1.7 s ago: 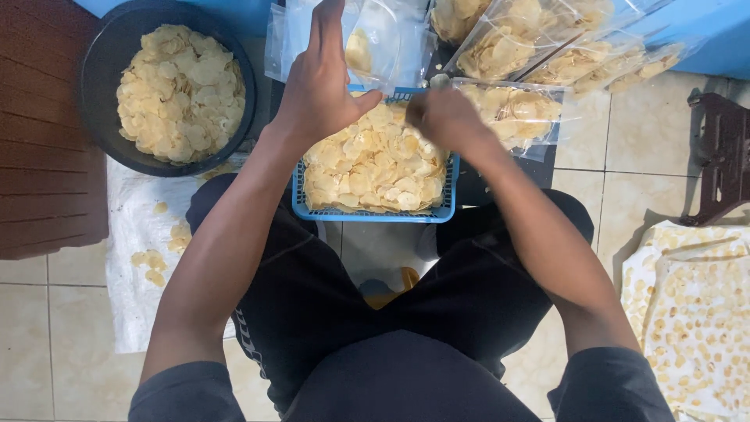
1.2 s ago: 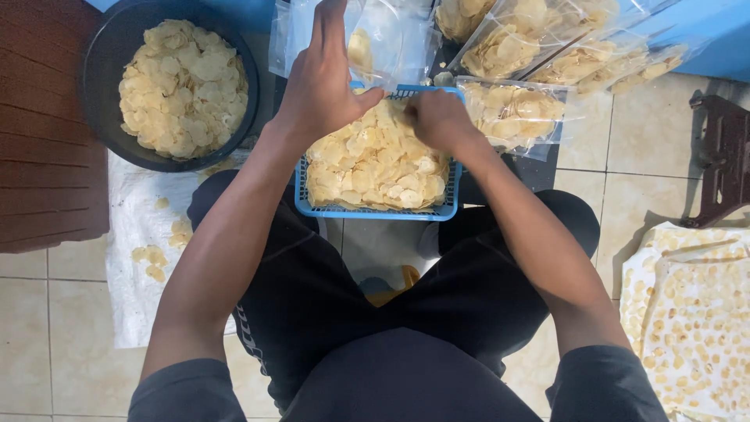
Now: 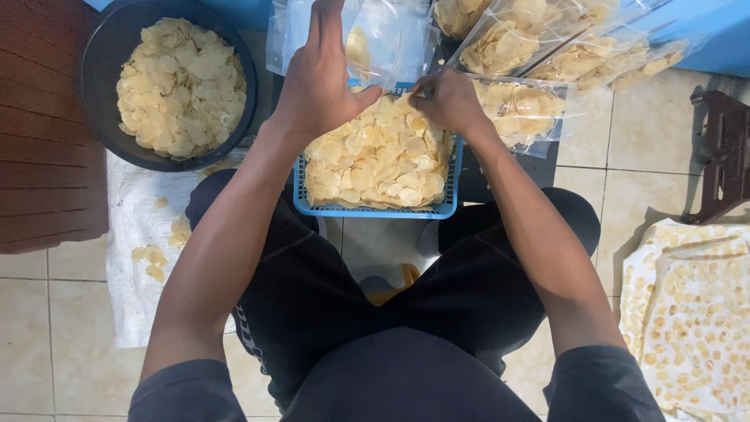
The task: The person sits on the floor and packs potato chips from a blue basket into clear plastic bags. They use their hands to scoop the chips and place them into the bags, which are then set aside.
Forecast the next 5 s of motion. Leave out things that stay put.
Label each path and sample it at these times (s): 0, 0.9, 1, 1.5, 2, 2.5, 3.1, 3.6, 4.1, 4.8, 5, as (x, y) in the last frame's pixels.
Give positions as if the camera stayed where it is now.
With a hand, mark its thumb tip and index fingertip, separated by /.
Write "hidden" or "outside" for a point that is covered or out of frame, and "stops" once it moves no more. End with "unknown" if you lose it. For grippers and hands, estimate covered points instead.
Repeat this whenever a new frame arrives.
clear plastic bag with a few chips: (366, 47) (367, 47) (368, 46) (375, 46) (382, 49) (359, 23) (339, 36) (336, 37) (340, 37) (347, 40) (350, 42)
small handful of potato chips: hidden hidden hidden (445, 28) (385, 55) hidden hidden hidden hidden hidden hidden
left hand: (389, 86)/outside (390, 87)/outside (389, 86)/outside (395, 89)/outside (396, 95)/outside (373, 48)/(338, 69) (367, 41)/outside (365, 45)/outside (367, 43)/outside (374, 47)/outside (378, 51)/outside
right hand: (409, 97)/(410, 96) (406, 114)/(404, 111) (404, 113)/(407, 108) (439, 30)/(441, 37) (399, 36)/(406, 16) (468, 29)/(460, 37) (377, 206)/(354, 124) (405, 135)/(375, 111) (401, 117)/(394, 104) (414, 116)/(416, 122) (424, 105)/(414, 105)

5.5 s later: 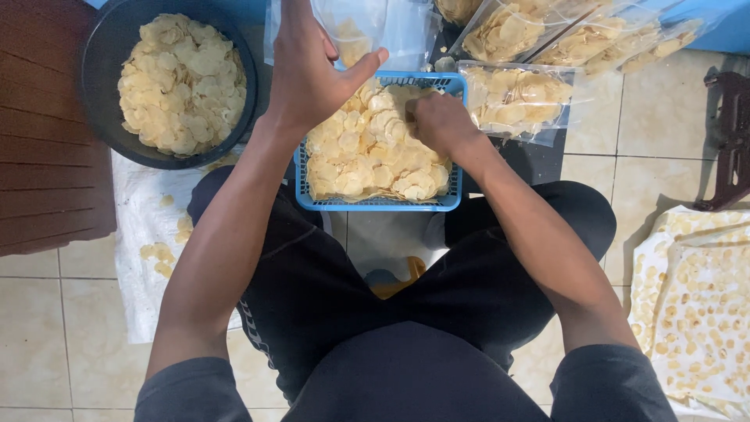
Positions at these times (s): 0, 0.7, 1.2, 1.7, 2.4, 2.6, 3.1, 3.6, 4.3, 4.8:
clear plastic bag with a few chips: (350, 35) (384, 45) (386, 53) (386, 51) (381, 51) (374, 49) (373, 52) (375, 52) (383, 54) (380, 58)
small handful of potato chips: hidden (463, 5) (389, 50) hidden hidden hidden hidden hidden hidden hidden
small handful of potato chips: hidden hidden hidden hidden hidden hidden hidden (406, 106) (459, 14) hidden
left hand: (379, 51)/outside (389, 96)/(370, 2) (398, 104)/(374, 3) (400, 99)/(372, 2) (390, 104)/(365, 1) (386, 100)/(358, 5) (387, 101)/(358, 4) (387, 102)/(360, 3) (392, 107)/(368, 9) (392, 108)/(372, 6)
right hand: (418, 126)/(416, 123) (475, 14)/outside (401, 36)/(424, 29) (428, 19)/(411, 22) (393, 130)/(394, 114) (406, 111)/(413, 114) (423, 101)/(414, 108) (406, 116)/(401, 95) (470, 19)/outside (396, 28)/(417, 38)

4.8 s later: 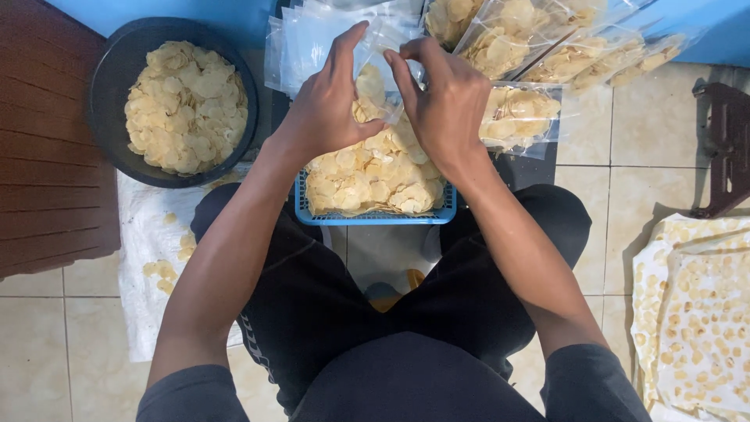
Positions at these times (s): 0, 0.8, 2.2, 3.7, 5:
right hand: (388, 50)/(407, 59) (398, 149)/(409, 123) (430, 108)/(428, 112) (429, 49)/(439, 40) (437, 126)/(432, 116)

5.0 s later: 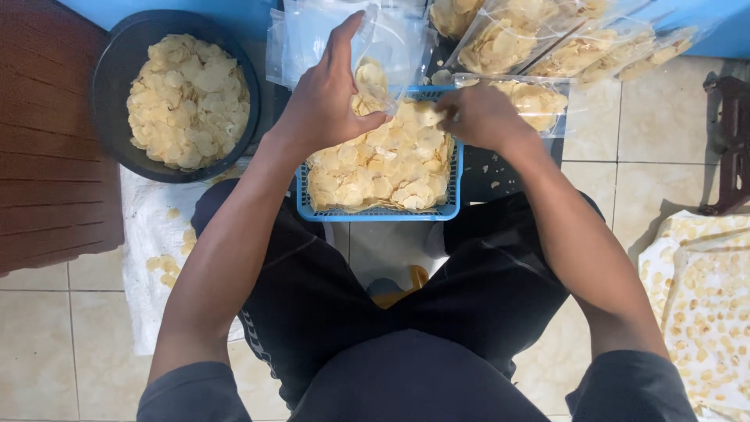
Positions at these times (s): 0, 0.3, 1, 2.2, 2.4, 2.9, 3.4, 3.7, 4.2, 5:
right hand: (439, 123)/(434, 112) (415, 167)/(425, 136) (395, 126)/(400, 126) (419, 139)/(407, 134) (441, 127)/(428, 123) (391, 124)/(390, 106) (397, 131)/(401, 109) (432, 78)/(421, 85) (401, 54)/(415, 46) (410, 152)/(418, 132)

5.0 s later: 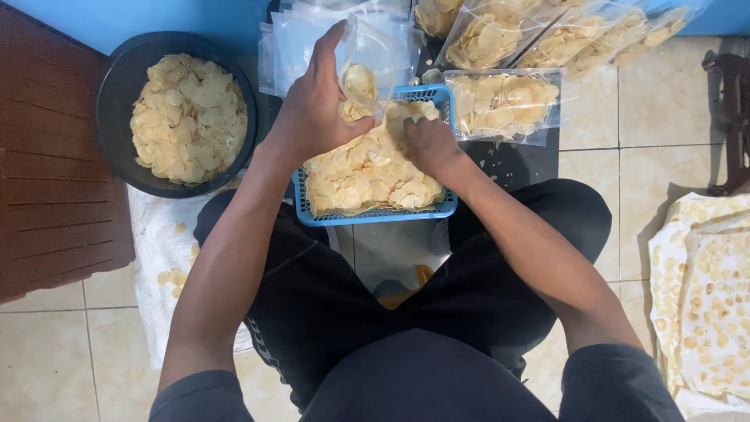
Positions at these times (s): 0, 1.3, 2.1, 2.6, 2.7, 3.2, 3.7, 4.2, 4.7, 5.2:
clear plastic bag with a few chips: (364, 75) (361, 75) (360, 75) (359, 75) (359, 73) (366, 76) (369, 77) (351, 65) (326, 46) (323, 53)
small handful of potato chips: hidden hidden (397, 109) (398, 104) (400, 96) (393, 39) hidden hidden hidden hidden
left hand: (379, 120)/(346, 29) (374, 122)/(339, 30) (376, 119)/(342, 29) (375, 121)/(341, 29) (375, 119)/(339, 26) (382, 118)/(349, 28) (382, 122)/(353, 30) (377, 85)/(331, 20) (352, 60)/(289, 6) (355, 68)/(289, 12)
right hand: (405, 152)/(412, 131) (380, 129)/(383, 126) (399, 104)/(406, 102) (402, 101)/(410, 100) (404, 95)/(414, 95) (406, 49)/(411, 42) (384, 33)/(393, 36) (443, 22)/(432, 19) (421, 48)/(419, 47) (407, 220)/(412, 137)

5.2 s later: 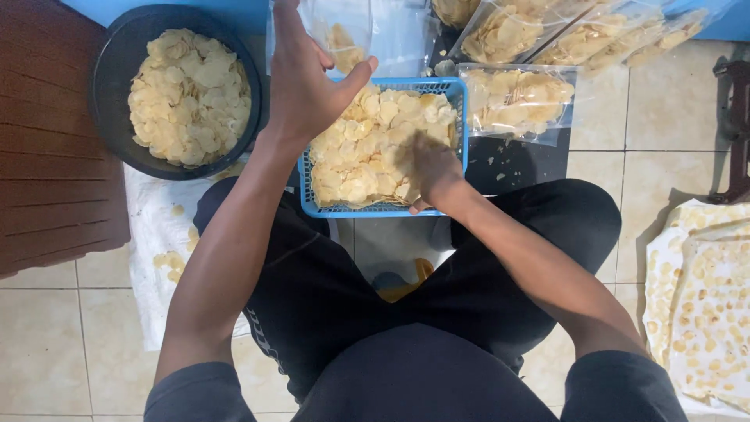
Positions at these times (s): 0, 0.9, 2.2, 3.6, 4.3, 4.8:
clear plastic bag with a few chips: (337, 40) (348, 40) (360, 47) (384, 65) stops
left hand: (369, 57)/outside (377, 54)/outside (386, 85)/outside (392, 115)/(363, 11) stops
right hand: (411, 216)/(420, 131) (415, 124)/(400, 104) (411, 136)/(416, 121) (464, 33)/(472, 25) (463, 42)/(448, 28) (385, 148)/(391, 118)

